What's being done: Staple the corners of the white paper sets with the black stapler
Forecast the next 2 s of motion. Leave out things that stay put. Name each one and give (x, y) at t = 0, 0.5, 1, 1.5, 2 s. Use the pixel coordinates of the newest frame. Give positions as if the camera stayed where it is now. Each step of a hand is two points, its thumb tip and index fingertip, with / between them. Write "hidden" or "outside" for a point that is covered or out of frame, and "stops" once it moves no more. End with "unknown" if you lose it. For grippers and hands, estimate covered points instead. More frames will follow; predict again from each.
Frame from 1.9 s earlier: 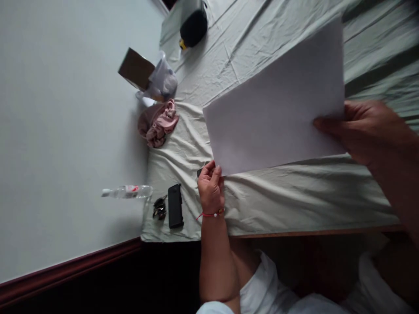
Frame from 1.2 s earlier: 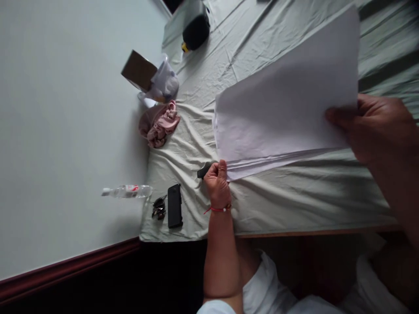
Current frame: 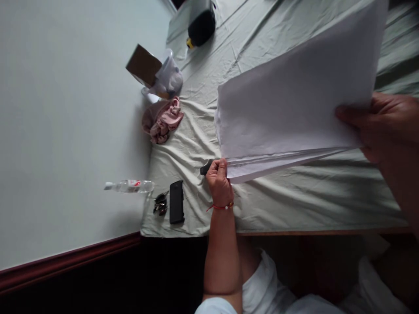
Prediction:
white paper set: (298, 100) (299, 101) (290, 132) (289, 156) (289, 142)
left hand: (227, 157)/(226, 166) (230, 163)/(224, 159) (224, 180)/(216, 170) (215, 179)/(203, 170) (230, 180)/(222, 174)
right hand: (330, 108)/(333, 111) (335, 109)/(335, 102) (319, 136)/(325, 135) (310, 152)/(303, 144) (309, 159)/(303, 141)

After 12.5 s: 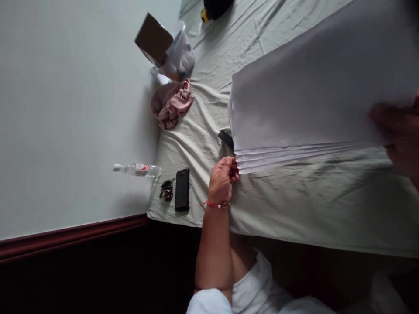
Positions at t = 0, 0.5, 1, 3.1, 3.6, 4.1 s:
white paper set: (318, 96) (320, 91) (310, 109) (300, 128) (301, 130) (296, 150)
left hand: (234, 153)/(234, 162) (245, 158)/(238, 157) (224, 152)/(226, 152) (233, 180)/(219, 166) (234, 179)/(226, 170) (234, 174)/(226, 168)

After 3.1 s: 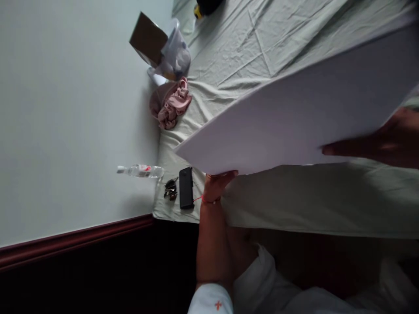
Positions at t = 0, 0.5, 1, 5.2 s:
white paper set: (301, 118) (302, 119) (297, 141) hidden
black stapler: (228, 134) (228, 134) (228, 134) (228, 165)
left hand: (236, 175)/(222, 162) (237, 174)/(228, 165) (237, 168)/(228, 163) (224, 171)/(230, 151)
right hand: (329, 154)/(328, 138) (328, 151)/(323, 130) (324, 146)/(322, 130) unknown

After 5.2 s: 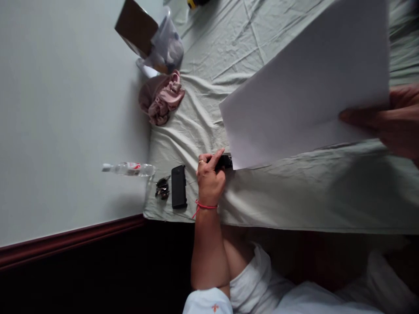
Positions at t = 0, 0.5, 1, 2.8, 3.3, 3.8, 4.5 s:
white paper set: hidden (302, 104) (299, 105) (297, 109) (306, 96) (319, 81) (301, 138)
black stapler: (223, 162) (222, 162) (222, 163) hidden (230, 168) (216, 167) (188, 166)
left hand: (219, 169)/(225, 148) (218, 168)/(223, 152) (219, 169)/(226, 152) (231, 151)/(233, 140) (226, 150)/(224, 145) (209, 153)/(207, 144) (222, 168)/(216, 162)

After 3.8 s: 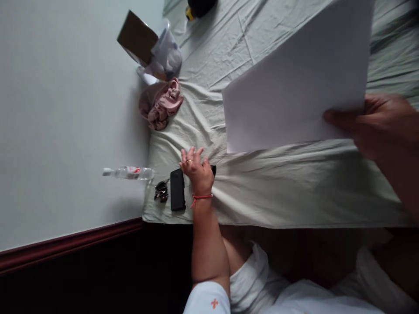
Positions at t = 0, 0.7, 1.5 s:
white paper set: (301, 94) (286, 144) (286, 108)
black stapler: (213, 170) (187, 170) (187, 170)
left hand: (206, 157)/(204, 149) (217, 172)/(212, 166) (236, 155)/(235, 150)
right hand: (325, 117)/(326, 118) (312, 140)/(316, 127) (325, 117)/(322, 113)

